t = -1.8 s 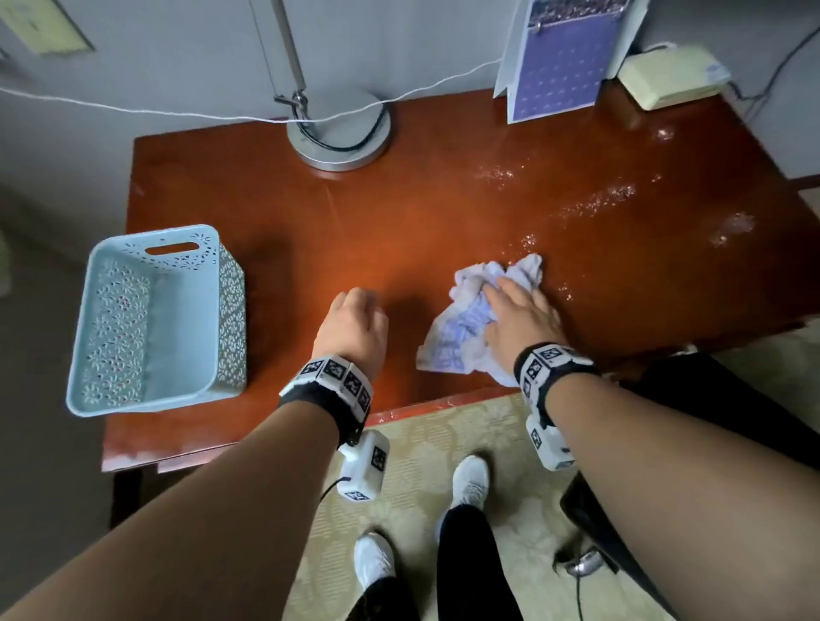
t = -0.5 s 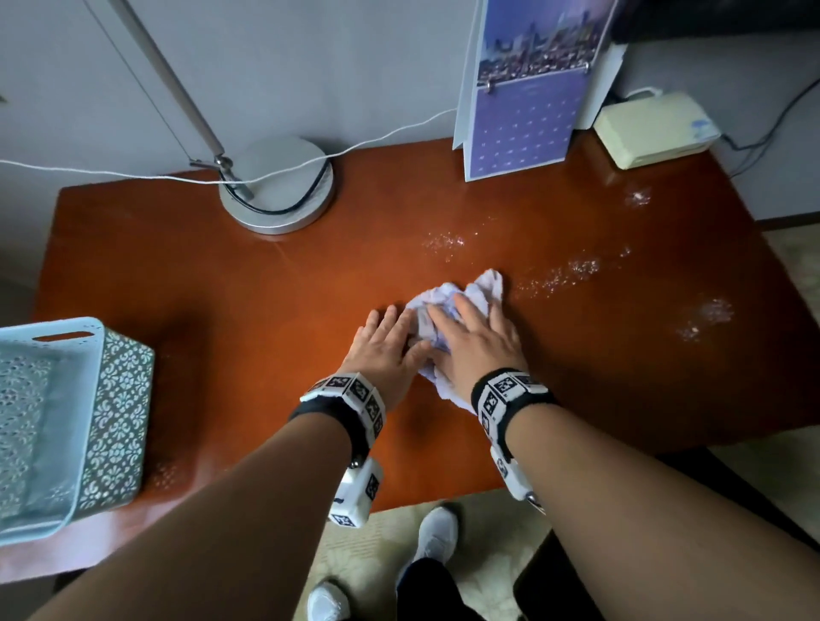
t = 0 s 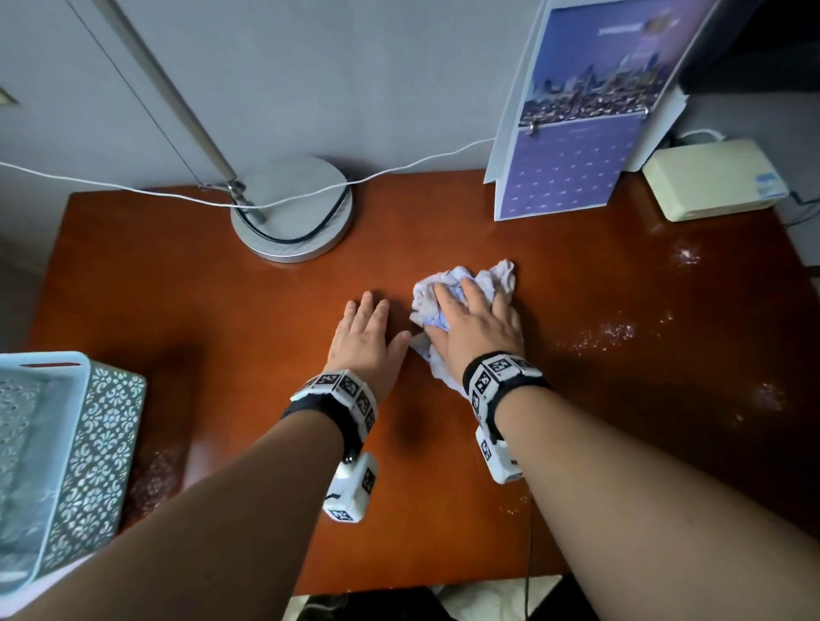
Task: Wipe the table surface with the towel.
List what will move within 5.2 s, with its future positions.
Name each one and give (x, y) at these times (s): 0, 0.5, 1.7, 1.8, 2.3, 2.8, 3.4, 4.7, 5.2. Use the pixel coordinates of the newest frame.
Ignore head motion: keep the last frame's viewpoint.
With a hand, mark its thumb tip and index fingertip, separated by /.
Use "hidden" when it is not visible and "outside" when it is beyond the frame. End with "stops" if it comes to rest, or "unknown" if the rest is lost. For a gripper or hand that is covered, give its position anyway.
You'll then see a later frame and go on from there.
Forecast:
white and lavender towel: (459, 314) (427, 233) (397, 201) (389, 213) (350, 332) (538, 445) (256, 511) (456, 443) (425, 336)
left hand: (405, 330)/(381, 298) (348, 230)/(352, 239) (310, 215)/(327, 209) (303, 218)/(321, 214) (305, 305)/(315, 315) (375, 401)/(367, 390) (157, 572)/(176, 530) (468, 430)/(448, 392) (452, 338)/(431, 306)
right hand: (426, 325)/(441, 285) (400, 241)/(411, 207) (371, 217)/(380, 189) (364, 238)/(372, 205) (306, 378)/(321, 319) (509, 450)/(530, 407) (198, 582)/(228, 509) (413, 518)/(455, 410) (394, 396)/(408, 306)

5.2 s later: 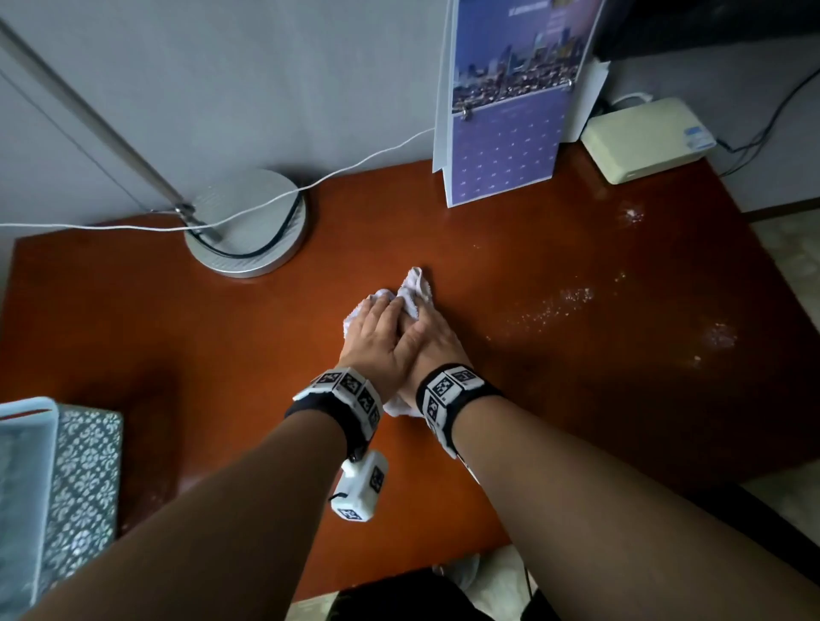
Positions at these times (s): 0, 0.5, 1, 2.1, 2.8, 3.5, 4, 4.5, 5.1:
white and lavender towel: (395, 327) (441, 268) (522, 245) (713, 257) (546, 235) (381, 344) (391, 352) (518, 313) (725, 265)
left hand: (419, 324)/(396, 298) (441, 244)/(424, 228) (526, 251)/(512, 221) (574, 257)/(553, 226) (489, 254)/(495, 238) (268, 248)/(265, 253) (402, 401)/(375, 327) (531, 359)/(505, 292) (740, 312)/(716, 247)
right hand: (372, 389)/(374, 301) (424, 297)/(419, 220) (529, 232)/(517, 211) (749, 253)/(753, 248) (611, 194)/(609, 179) (429, 246)/(443, 257) (386, 384)/(382, 340) (518, 337)/(512, 299) (727, 285)/(726, 254)

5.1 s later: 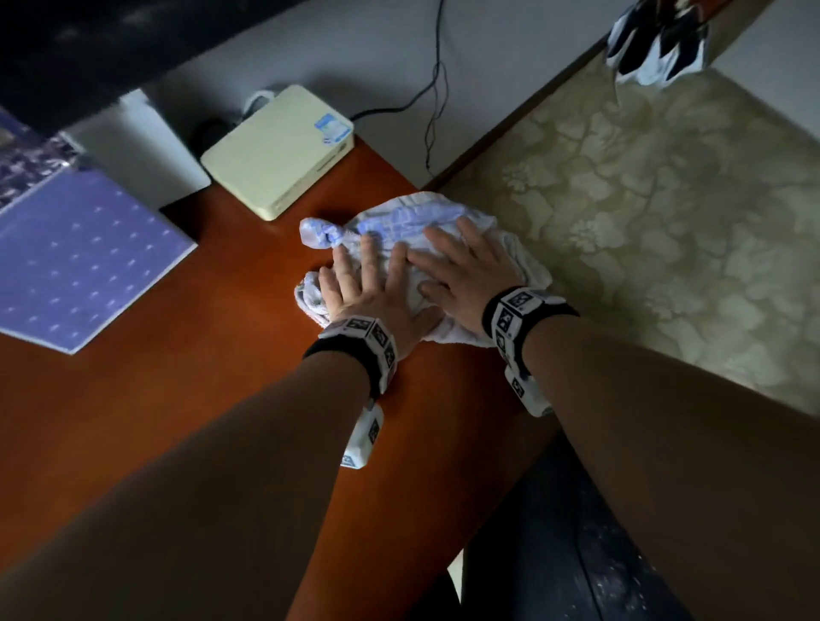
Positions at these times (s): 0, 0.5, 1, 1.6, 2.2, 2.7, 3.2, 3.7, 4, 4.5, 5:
white and lavender towel: (413, 262) (442, 255) (424, 319) (64, 607) outside outside (457, 444) (483, 365) (443, 289) (396, 226) (353, 241)
left hand: (445, 308)/(400, 245) (485, 284)/(451, 224) (437, 379)/(414, 313) outside/(51, 611) outside outside (496, 507)/(450, 443) (501, 409)/(472, 340) (479, 315)/(452, 255) (430, 240)/(396, 190) (379, 291)/(350, 242)
right hand: (424, 284)/(410, 249) (468, 260)/(469, 228) (426, 348)/(431, 303) outside/(59, 584) outside outside (487, 465)/(464, 427) (491, 371)/(485, 328) (467, 281)/(463, 244) (413, 204)/(400, 176) (357, 245)/(333, 224)

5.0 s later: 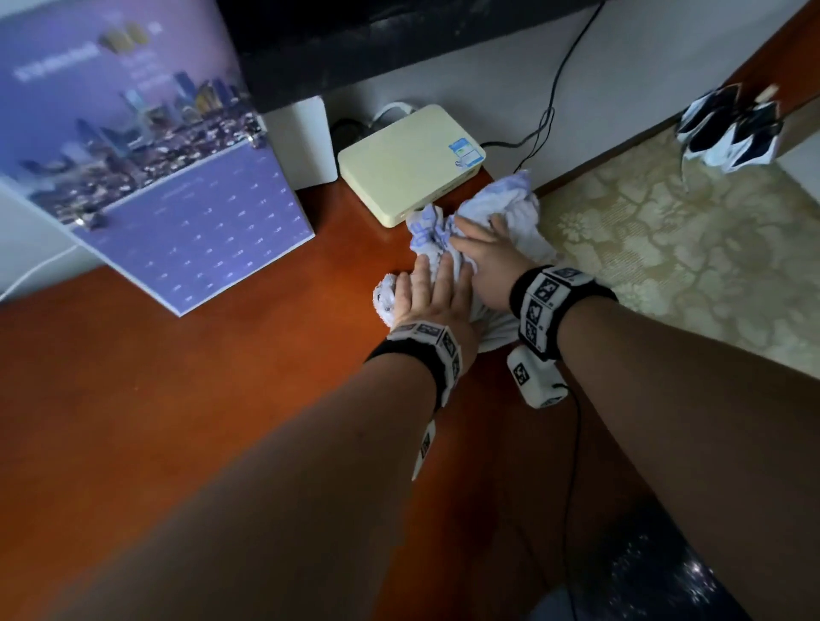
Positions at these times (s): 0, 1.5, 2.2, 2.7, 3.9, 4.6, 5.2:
white and lavender towel: (468, 262) (99, 435) (75, 372) (81, 397) (496, 298) (475, 559) outside
left hand: (485, 317)/(464, 263) (93, 481)/(40, 442) (95, 404)/(42, 374) (130, 471)/(80, 427) (513, 373)/(487, 306) outside/(440, 567) outside
right hand: (470, 268)/(447, 241) (75, 402)/(66, 337) (39, 345)/(12, 282) (35, 427)/(36, 409) (521, 303)/(517, 257) (491, 574)/(517, 510) outside

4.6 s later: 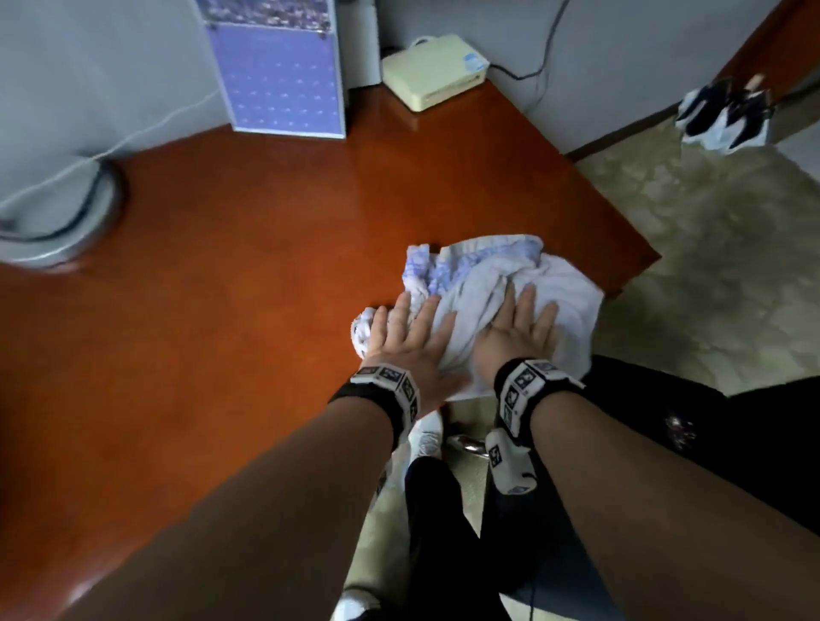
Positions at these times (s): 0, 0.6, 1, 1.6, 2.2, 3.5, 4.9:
white and lavender towel: (477, 307) (164, 424) (232, 345) (269, 227) (266, 230) (235, 234) (421, 322)
purple desk calendar: (279, 58) (279, 58) (279, 58) (275, 26) (279, 41) (297, 91) (297, 91)
left hand: (471, 373)/(451, 312) (159, 468)/(93, 426) (240, 333)/(183, 309) (282, 208)/(221, 202) (281, 209)/(220, 205) (259, 303)/(190, 269) (445, 394)/(422, 346)
right hand: (489, 327)/(509, 287) (120, 452)/(109, 397) (272, 186)/(274, 186) (338, 99)/(338, 92) (350, 96)/(340, 92) (167, 274)/(165, 255) (439, 358)/(408, 332)

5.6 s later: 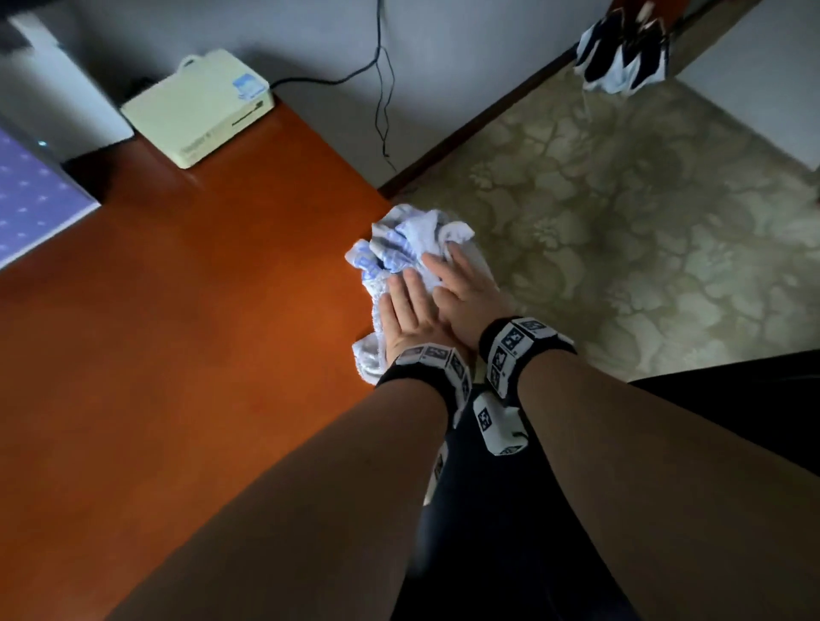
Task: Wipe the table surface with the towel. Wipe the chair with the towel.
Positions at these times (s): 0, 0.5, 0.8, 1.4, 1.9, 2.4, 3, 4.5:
white and lavender towel: (416, 269) (432, 292) (486, 359) hidden hidden hidden hidden outside
left hand: (471, 343)/(426, 281) (467, 328)/(468, 272) (486, 347)/(490, 326) unknown
right hand: (438, 288)/(421, 275) (473, 279)/(469, 256) (515, 328)/(497, 323) unknown

